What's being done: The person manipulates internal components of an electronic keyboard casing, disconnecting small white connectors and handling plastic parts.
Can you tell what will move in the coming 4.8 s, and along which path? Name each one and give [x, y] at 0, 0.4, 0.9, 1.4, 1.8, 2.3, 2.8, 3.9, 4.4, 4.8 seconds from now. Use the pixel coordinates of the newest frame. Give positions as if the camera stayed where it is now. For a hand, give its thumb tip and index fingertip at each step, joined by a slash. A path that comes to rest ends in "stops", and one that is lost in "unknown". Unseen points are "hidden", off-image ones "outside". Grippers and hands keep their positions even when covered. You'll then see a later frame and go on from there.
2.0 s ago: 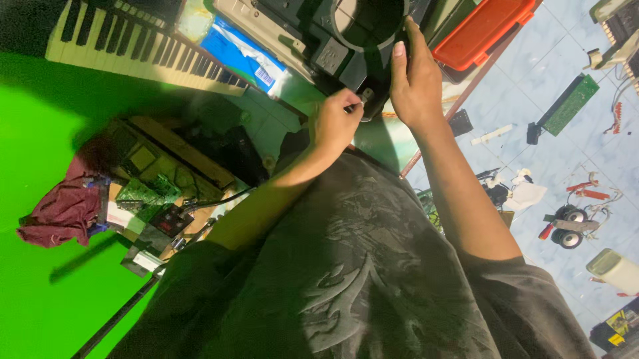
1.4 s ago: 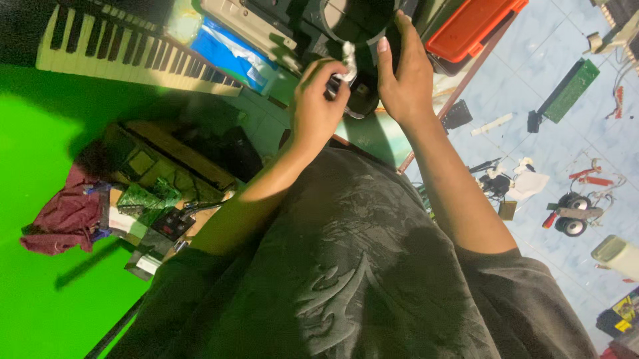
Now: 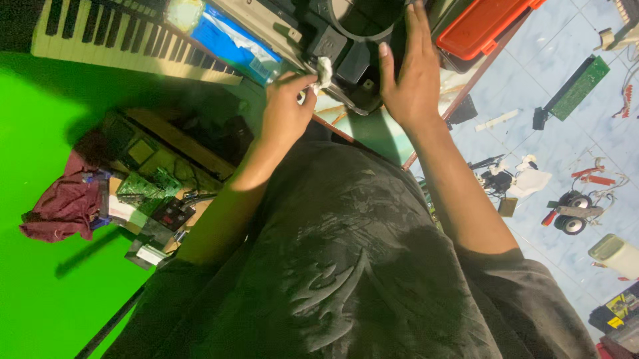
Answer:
crumpled white tissue: [323, 75] [328, 78] [325, 68] [335, 82] [341, 91] hidden hidden [306, 61] [303, 54] [312, 44]
left hand: [313, 89]/[316, 75] [326, 90]/[327, 85] [317, 71]/[318, 63] [332, 48]/[357, 20] [335, 41]/[351, 24] [326, 51]/[347, 29] [317, 60]/[354, 22] [334, 33]/[357, 29] [336, 10]/[360, 28] outside
right hand: [384, 52]/[410, 10] [337, 104]/[335, 69] [330, 94]/[336, 78] [320, 82]/[328, 72] [338, 83]/[345, 85] [329, 81]/[346, 89] [331, 72]/[337, 87] [309, 61]/[314, 66] [310, 55]/[313, 58] [293, 49]/[303, 38]

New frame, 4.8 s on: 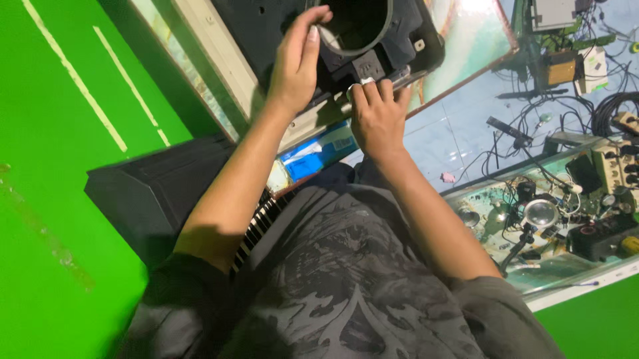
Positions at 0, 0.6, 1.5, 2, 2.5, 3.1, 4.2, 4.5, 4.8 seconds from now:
crumpled white tissue: [363, 84] [347, 76] [341, 82] [343, 90] [345, 91] [342, 96] hidden hidden hidden
left hand: [313, 35]/[325, 15] [325, 102]/[326, 93] [343, 90]/[336, 92] [345, 92]/[338, 92] [358, 104]/[348, 93] [356, 107]/[347, 113] [349, 105]/[348, 96] [342, 103]/[347, 101] [342, 98]/[346, 100]
right hand: [357, 103]/[355, 89] [342, 99]/[343, 89] [366, 87]/[352, 73] [383, 13]/outside [384, 11]/outside [384, 11]/outside [385, 13]/outside [386, 14]/outside [387, 12]/outside

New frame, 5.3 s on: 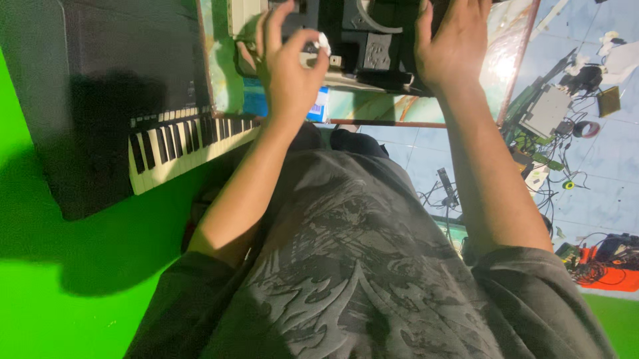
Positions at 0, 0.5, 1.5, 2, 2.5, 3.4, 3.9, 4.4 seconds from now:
crumpled white tissue: [323, 43] [326, 52] [329, 46] [331, 43] [317, 54] [282, 39] [281, 51] [283, 47]
left hand: [323, 52]/[318, 46] [321, 55]/[324, 44] [340, 31]/[312, 70] [339, 42]/[326, 70] [320, 36]/[297, 70] [281, 45]/[275, 47] [275, 35]/[275, 45] [244, 20]/outside
right hand: [429, 10]/outside [431, 10]/outside [430, 8]/outside [431, 10]/outside [430, 11]/outside [431, 16]/outside [290, 62]/[284, 40] [295, 49]/[296, 48]

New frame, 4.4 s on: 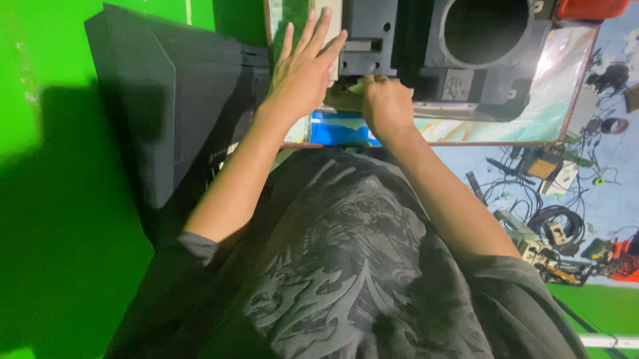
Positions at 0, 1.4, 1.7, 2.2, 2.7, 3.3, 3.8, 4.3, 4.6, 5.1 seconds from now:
crumpled white tissue: [356, 88] [370, 63] [367, 71] [385, 73] [393, 80] [382, 91] [381, 90] [377, 93] [389, 88] [411, 81]
left hand: [328, 69]/[345, 34] [332, 73]/[335, 22] [332, 74]/[336, 24] [351, 81]/[358, 45] [380, 82]/[384, 71] [370, 83]/[373, 74] [375, 92]/[378, 84] [376, 90]/[376, 78] [393, 75]/[385, 78] [414, 59]/[406, 70]
right hand: [369, 89]/[369, 87] [380, 76]/[373, 66] [377, 85]/[374, 73] [383, 73]/[387, 68] [397, 81]/[397, 81] [387, 102]/[391, 98] [382, 103]/[382, 97] [381, 106]/[389, 85] [397, 90]/[403, 85] [422, 83]/[424, 85]

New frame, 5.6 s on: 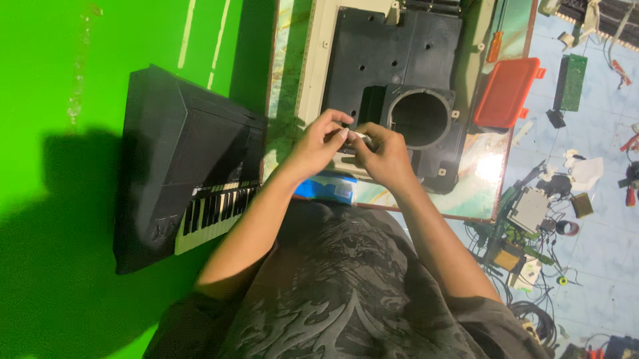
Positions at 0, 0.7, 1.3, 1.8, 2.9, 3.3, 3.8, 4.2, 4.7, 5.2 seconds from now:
crumpled white tissue: [357, 137] hidden hidden hidden hidden hidden [328, 139] [332, 135] [337, 130] [342, 126]
left hand: [346, 134]/[350, 121] [322, 134]/[336, 123] [318, 133]/[335, 126] [316, 132]/[333, 126] [313, 136]/[330, 129] [313, 144]/[330, 126] [304, 143]/[317, 117] [285, 130]/[313, 92] [286, 127]/[313, 87] [313, 147]/[315, 93]
right hand: [350, 136]/[351, 138] [342, 144]/[340, 136] [340, 142]/[340, 136] [337, 135]/[342, 133] [346, 137]/[351, 128] [349, 139]/[351, 130] [325, 138]/[324, 131] [322, 135]/[320, 128] [321, 137]/[320, 126] [349, 126]/[349, 118]

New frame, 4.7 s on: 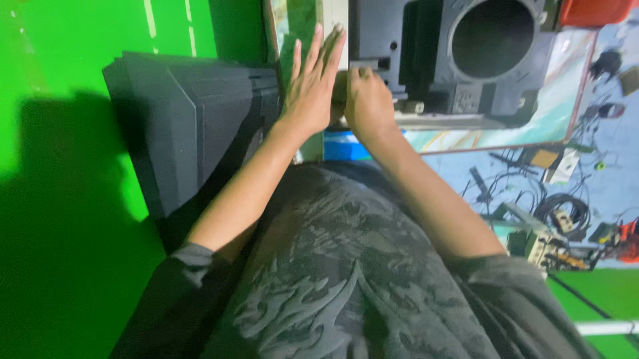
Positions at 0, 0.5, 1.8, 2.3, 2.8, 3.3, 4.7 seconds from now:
left hand: [313, 91]/[342, 31] [351, 110]/[347, 40] [340, 111]/[343, 36] [329, 110]/[347, 40] [324, 105]/[349, 38] [334, 102]/[347, 33] [335, 110]/[337, 37]
right hand: [357, 94]/[353, 80] [393, 74]/[392, 63] [372, 71]/[367, 59] [359, 80]/[356, 77] [369, 82]/[367, 78] [358, 80]/[358, 78] [348, 35]/[353, 6]

